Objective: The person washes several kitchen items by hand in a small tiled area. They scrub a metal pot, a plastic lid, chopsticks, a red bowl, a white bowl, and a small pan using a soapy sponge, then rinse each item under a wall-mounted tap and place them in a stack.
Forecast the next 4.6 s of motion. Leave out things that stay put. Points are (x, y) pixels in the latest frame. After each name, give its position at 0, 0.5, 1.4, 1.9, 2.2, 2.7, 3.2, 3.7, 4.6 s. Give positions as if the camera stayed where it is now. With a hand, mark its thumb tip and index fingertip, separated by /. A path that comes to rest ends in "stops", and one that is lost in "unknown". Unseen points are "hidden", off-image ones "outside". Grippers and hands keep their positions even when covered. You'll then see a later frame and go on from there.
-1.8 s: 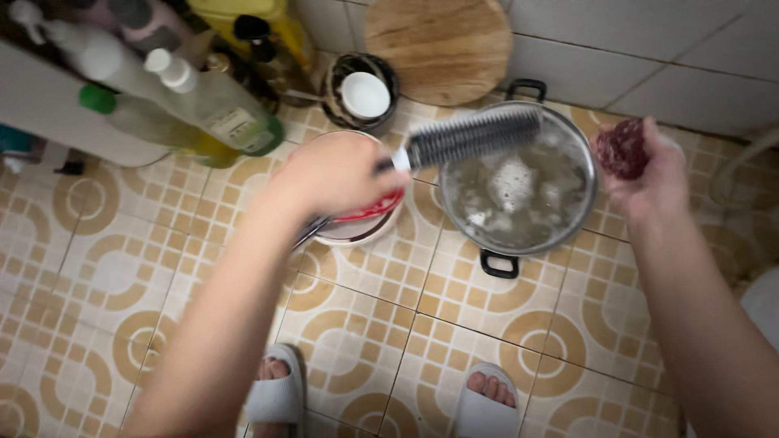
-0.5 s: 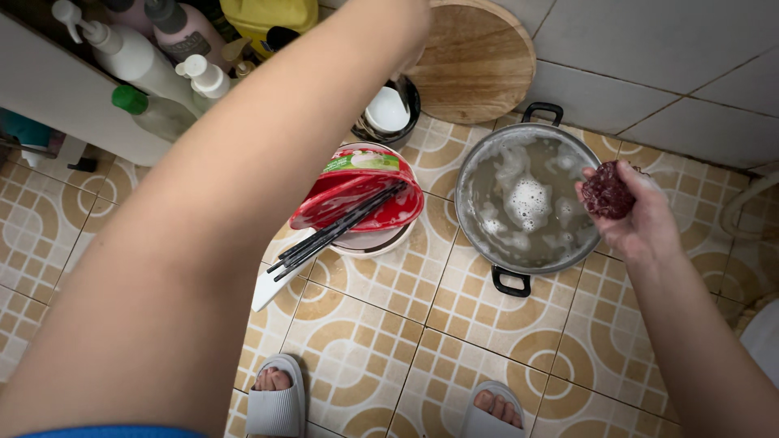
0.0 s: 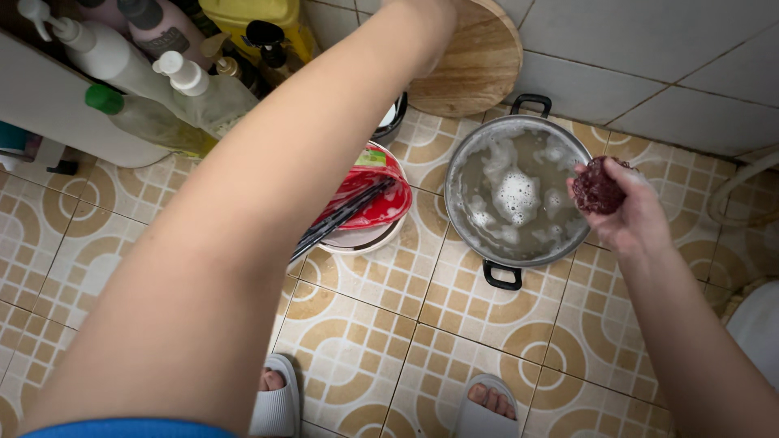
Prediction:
dark red scrubbing sponge: (599, 186) (624, 179) (627, 212) (657, 226) (685, 231) (676, 216) (662, 229) (603, 188) (266, 135)
clear glass plate: hidden hidden (541, 184) (571, 190) (595, 185) (602, 182) (566, 210) (527, 138) (146, 228)
left hand: (415, 62)/(423, 48) (492, 136)/(495, 122) (476, 193)/(465, 170) (520, 208)/(504, 185) (538, 192)/(520, 190) (498, 187)/(497, 189) (506, 215)/(502, 193) (494, 198)/(537, 124) (99, 261)/(92, 230)
right hand: (611, 164)/(602, 162) (639, 140)/(622, 166) (621, 191)/(624, 167) (653, 207)/(648, 196) (680, 202)/(677, 191) (673, 193)/(679, 187) (645, 201)/(646, 205) (590, 189)/(607, 161) (278, 152)/(262, 100)

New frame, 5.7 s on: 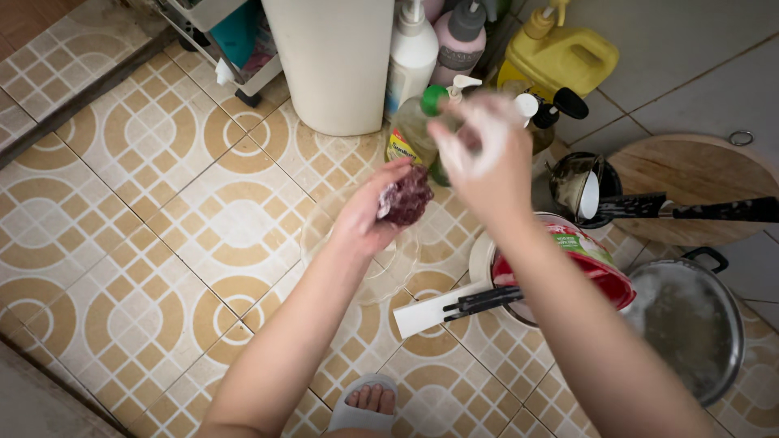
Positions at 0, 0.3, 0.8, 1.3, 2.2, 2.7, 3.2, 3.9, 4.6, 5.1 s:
dark red scrubbing sponge: (408, 197) (407, 178) (404, 198) (392, 230) (395, 204) (409, 212) (359, 218) (375, 200) (393, 198) (423, 229)
yellow dish soap bottle with green cap: (416, 131) (416, 138) (408, 160) (400, 176) (546, 93) (518, 100) (425, 138) stops
left hand: (406, 165)/(414, 152) (393, 137)/(413, 149) (396, 136)/(413, 144) (391, 177)/(399, 180) (387, 169)/(404, 165) (395, 189)/(414, 166) (358, 184)/(362, 197) (378, 206)/(376, 181) (387, 204)/(392, 185) (359, 220)/(329, 200)
right hand: (431, 132)/(444, 108) (411, 109)/(424, 110) (416, 169)/(411, 144) (435, 175)/(422, 165) (562, 91)/(554, 45) (570, 64)/(548, 46) (450, 118)/(420, 122) (450, 114)/(426, 116) (392, 202)/(389, 203) (413, 220)/(417, 196)

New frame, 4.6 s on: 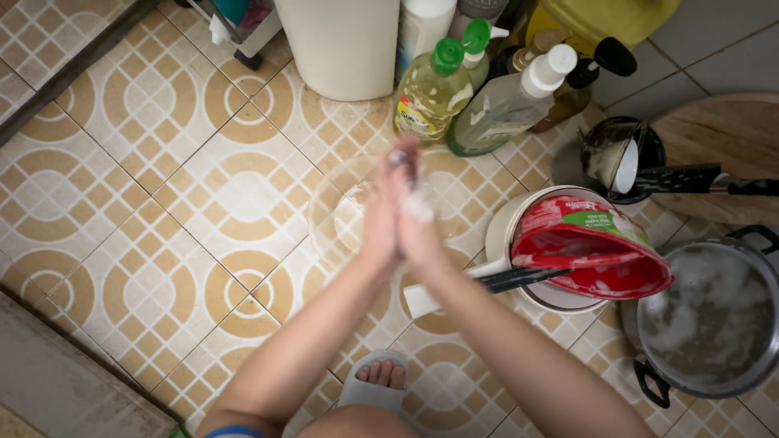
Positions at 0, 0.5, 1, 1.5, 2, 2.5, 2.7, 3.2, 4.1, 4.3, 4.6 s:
dark red scrubbing sponge: (403, 164) (435, 198) (438, 202) (631, 171) outside outside outside outside outside outside outside
clear glass plate: (375, 215) (373, 219) (361, 214) (652, 158) outside outside outside outside outside outside outside
left hand: (396, 170)/(402, 149) (366, 188)/(335, 166) (323, 214)/(331, 178) (544, 230)/(565, 92) outside outside outside outside outside (730, 325)/(718, 291) (746, 308)/(715, 301)
right hand: (401, 168)/(399, 169) (425, 188)/(429, 162) (442, 173)/(442, 167) (576, 177)/(670, 108) outside outside outside outside outside outside outside

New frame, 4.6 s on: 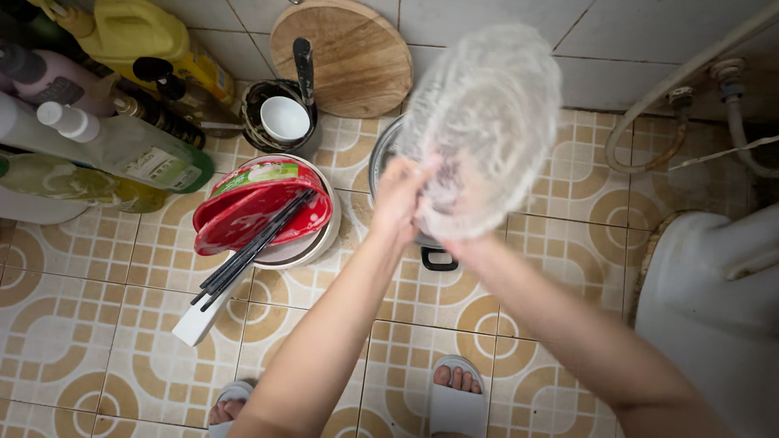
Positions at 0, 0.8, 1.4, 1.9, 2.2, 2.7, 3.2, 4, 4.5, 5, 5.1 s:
dark red scrubbing sponge: (448, 180) (432, 169) (400, 165) (449, 188) (512, 140) (513, 151) (504, 159) (459, 131) (406, 185) (474, 158) (476, 165)
clear glass plate: (480, 131) (428, 151) (430, 147) (413, 144) (430, 123) (435, 131) (431, 152) (446, 187) (428, 184) (230, 133) (224, 94)
left hand: (433, 164)/(420, 171) (447, 175)/(462, 161) (451, 182)/(474, 176) (409, 169)/(411, 162) (401, 181)/(379, 154) (395, 190)/(411, 148) (404, 221)/(406, 166) (420, 240)/(409, 156) (403, 230)/(381, 142) (216, 178)/(154, 73) (208, 129)/(147, 26)
right hand: (485, 150)/(459, 133) (414, 161)/(410, 114) (390, 167)/(383, 120) (476, 180)/(464, 133) (494, 128)/(548, 87) (486, 125)/(487, 118) (481, 141)/(475, 132) (434, 130)/(443, 79) (401, 212)/(408, 144) (481, 133)/(469, 136) (477, 131)/(472, 139)

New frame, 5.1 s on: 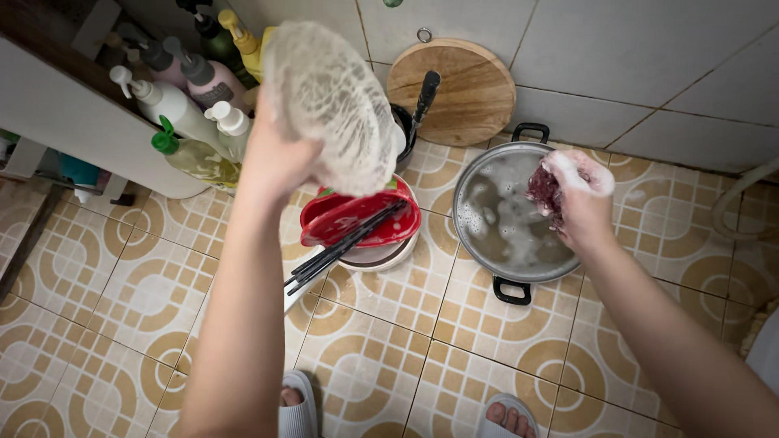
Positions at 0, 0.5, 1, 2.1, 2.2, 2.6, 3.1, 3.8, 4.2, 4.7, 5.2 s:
dark red scrubbing sponge: (548, 191) (564, 189) (608, 177) (664, 239) (666, 254) (669, 284) (663, 282) (608, 252) (540, 234) (521, 221) (530, 228)
clear glass plate: (331, 108) (360, 106) (340, 104) stops
metal pot with black handles: (523, 213) (523, 213) (523, 213) (554, 175) (565, 174) (624, 165) (734, 169) (626, 202) (536, 206) (527, 203) (523, 204)
left hand: (313, 136)/(285, 52) (353, 123)/(305, 64) (423, 200)/(404, 168) (481, 248)/(478, 248) (491, 240)/(485, 245) (530, 222)/(525, 226) (602, 231)/(602, 226) (517, 203)/(511, 189) (457, 219)/(446, 203) (456, 224)/(446, 209) (456, 223)/(447, 209)
right hand: (553, 157)/(547, 165) (573, 156)/(564, 162) (622, 140)/(613, 149) (676, 211)/(668, 214) (679, 224)/(672, 226) (682, 253)/(671, 251) (669, 249)/(669, 243) (612, 223)/(601, 238) (529, 264)/(536, 234) (497, 259)/(513, 219) (535, 270)/(525, 246)

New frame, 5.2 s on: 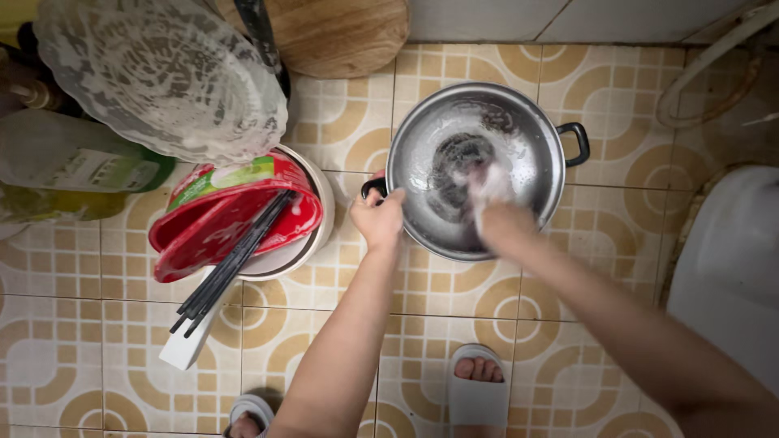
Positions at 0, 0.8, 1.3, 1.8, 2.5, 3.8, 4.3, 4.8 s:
dark red scrubbing sponge: (482, 176) (433, 122) (535, 106) (441, 107) (475, 129) (440, 163) (474, 253) (492, 214)
metal pot with black handles: (476, 172) (473, 152) (473, 159) (494, 163) (483, 166) (485, 153) (459, 160) (448, 169)
left hand: (400, 192)/(385, 177) (403, 182)/(384, 194) (400, 174)/(385, 155) (428, 146)/(422, 113) (381, 147)/(390, 164) (442, 135)/(442, 103) (401, 140)/(385, 131) (380, 146)/(375, 116)
right hand: (494, 224)/(480, 197) (412, 149)/(425, 102) (529, 122)/(533, 91) (435, 107)/(435, 100) (492, 98)/(498, 101) (427, 178)/(406, 163) (466, 263)/(453, 240) (484, 248)/(465, 214)

